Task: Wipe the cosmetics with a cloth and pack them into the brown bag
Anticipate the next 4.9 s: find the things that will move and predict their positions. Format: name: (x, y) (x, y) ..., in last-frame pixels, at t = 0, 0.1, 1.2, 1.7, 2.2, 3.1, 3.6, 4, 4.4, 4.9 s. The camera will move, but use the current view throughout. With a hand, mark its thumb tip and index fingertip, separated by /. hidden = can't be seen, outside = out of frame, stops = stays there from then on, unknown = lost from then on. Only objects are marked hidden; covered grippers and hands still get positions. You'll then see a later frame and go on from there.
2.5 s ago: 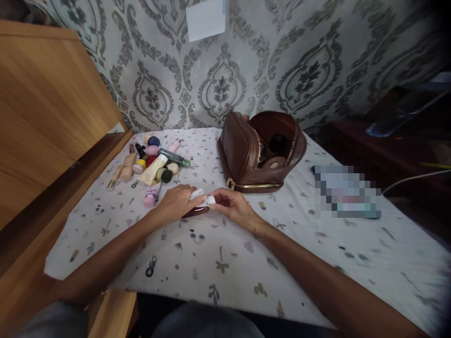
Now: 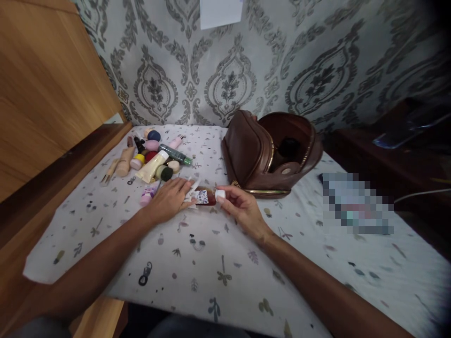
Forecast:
small dark red bottle with white cap: (208, 196) (208, 197) (215, 200) (212, 195) (214, 194) (220, 198) (210, 195) (217, 202) (215, 200) (220, 202)
white wiping cloth: (192, 192) (196, 191) (212, 197) (195, 192) (200, 189) (212, 199) (191, 195) (207, 201) (206, 200) (213, 201)
left hand: (198, 200)/(194, 185) (200, 201)/(198, 182) (207, 206)/(213, 185) (203, 201)/(200, 184) (205, 198)/(203, 182) (205, 208)/(216, 188) (204, 208)/(196, 192) (210, 208)/(214, 185) (213, 211)/(213, 183) (206, 207)/(219, 191)
right hand: (217, 198)/(214, 190) (216, 200)/(214, 191) (214, 203)/(218, 200) (224, 192)/(225, 193) (225, 189)/(228, 198) (225, 188)/(226, 196) (221, 194)/(219, 187) (220, 193)/(228, 207) (221, 190)/(227, 208) (221, 192)/(225, 202)

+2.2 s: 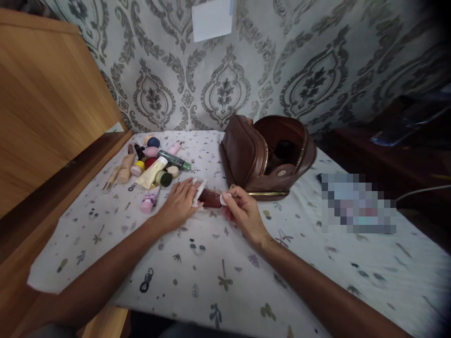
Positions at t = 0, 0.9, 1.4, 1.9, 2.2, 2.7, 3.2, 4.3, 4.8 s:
small dark red bottle with white cap: (212, 198) (218, 201) (208, 199) (214, 206) (213, 204) (218, 205) (207, 195) (214, 208) (217, 207)
white wiping cloth: (199, 193) (210, 203) (190, 200) (205, 205) (204, 204) (211, 205) (191, 195) (212, 221) (201, 220)
left hand: (203, 202)/(201, 186) (204, 212)/(214, 192) (202, 212)/(195, 196) (208, 212)/(211, 189) (212, 215)/(211, 187) (205, 211)/(217, 195) (198, 198)/(197, 180) (207, 213)/(221, 201) (200, 203)/(205, 211)
right hand: (221, 193)/(226, 201) (221, 192)/(224, 200) (217, 198)/(217, 191) (217, 197)/(226, 210) (218, 193)/(225, 212) (218, 195)/(223, 206) (222, 194)/(223, 200) (216, 212)/(212, 203) (218, 204)/(221, 203)

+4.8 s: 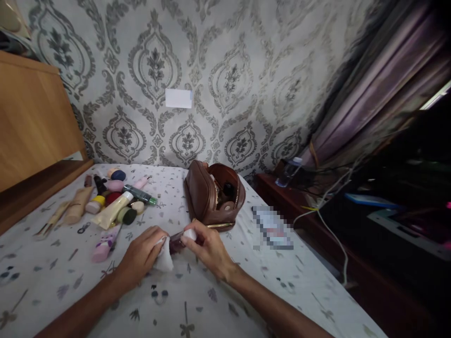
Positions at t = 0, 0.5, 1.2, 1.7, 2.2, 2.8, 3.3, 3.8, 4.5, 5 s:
small dark red bottle with white cap: (180, 241) (235, 179) (233, 191) (234, 196) hidden hidden hidden hidden (234, 196) (234, 196)
white wiping cloth: (165, 257) (166, 264) (168, 257) (168, 259) (168, 260) (167, 263) (167, 261) (167, 266) (168, 257) (159, 247)
left hand: (164, 239)/(168, 247) (162, 247)/(171, 248) (164, 245)/(172, 244) (164, 247)/(172, 244) (166, 246)/(172, 245) (165, 249)/(171, 247) (167, 247)/(172, 246) (165, 251)/(170, 247) (168, 245)/(172, 239) (160, 230)/(165, 229)
right hand: (181, 238)/(184, 236) (237, 172)/(237, 169) (233, 192)/(233, 191) (236, 197)/(231, 196) (232, 194)/(232, 198) (235, 205)/(237, 199) (235, 206)/(240, 203) (238, 204)/(235, 204) (176, 243)/(173, 241) (168, 239)/(156, 233)

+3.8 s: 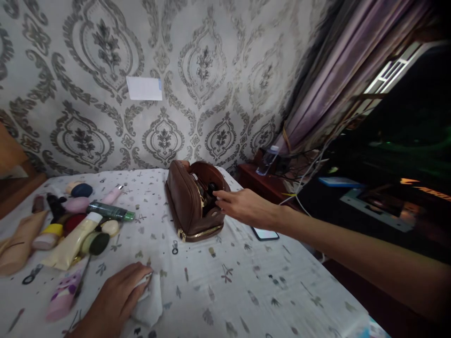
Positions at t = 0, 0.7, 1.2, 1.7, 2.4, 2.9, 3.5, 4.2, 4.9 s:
white wiping cloth: (150, 300) (151, 288) (138, 280) (135, 277) (89, 249) (72, 255) (134, 278) (147, 272) (118, 271)
cream tube with white cap: (73, 242) (73, 242) (73, 242) (73, 242) (79, 231) (80, 229) (145, 239) (158, 255) (132, 312)
left hand: (146, 283)/(153, 273) (149, 274)/(154, 262) (136, 262)/(143, 255) (125, 261)/(135, 250) (74, 241)/(66, 238) (68, 239)/(63, 245) (129, 260)/(123, 267) (156, 280)/(163, 252) (116, 246)/(116, 272)
right hand: (223, 208)/(220, 208) (160, 267)/(156, 264) (150, 264)/(134, 260) (125, 283)/(132, 263) (131, 279)/(131, 273) (131, 276)/(132, 271) (143, 251)/(136, 246) (155, 249)/(133, 268) (122, 323)/(121, 298)

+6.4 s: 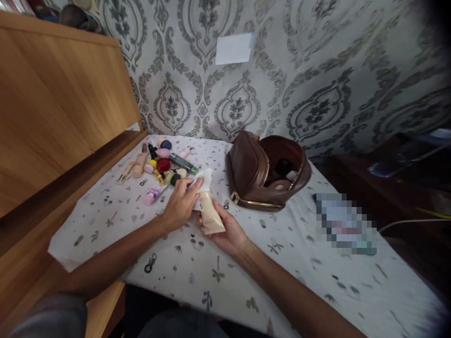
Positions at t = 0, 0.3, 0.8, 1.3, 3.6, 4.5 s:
white wiping cloth: (203, 182) (225, 207) (204, 185) (219, 206) (266, 211) hidden
cream tube with white cap: (210, 212) (215, 200) (213, 209) (223, 211) (288, 169) (284, 141)
left hand: (197, 194)/(205, 177) (210, 216)/(228, 206) (197, 196)/(207, 182) (206, 211)/(222, 197) (269, 199)/(283, 190) (258, 192)/(268, 186)
right hand: (210, 198)/(202, 203) (215, 196)/(214, 200) (215, 193)/(209, 200) (222, 194)/(216, 200) (296, 173)/(303, 176) (289, 142)/(284, 136)

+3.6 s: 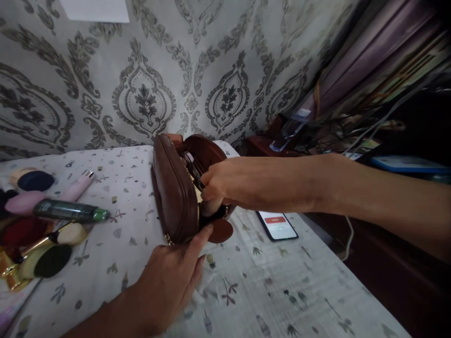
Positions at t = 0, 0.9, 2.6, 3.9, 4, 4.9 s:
white wiping cloth: (199, 286) hidden (197, 262) stops
cream tube with white cap: (211, 202) (197, 153) hidden hidden hidden hidden
left hand: (201, 252)/(213, 227) (184, 243)/(196, 224) (185, 242)/(195, 223) (188, 243)/(194, 223) stops
right hand: (221, 203)/(229, 214) (203, 154)/(195, 145) (179, 150)/(171, 151) (178, 157)/(173, 157) (178, 155)/(171, 155) (175, 159)/(163, 130)

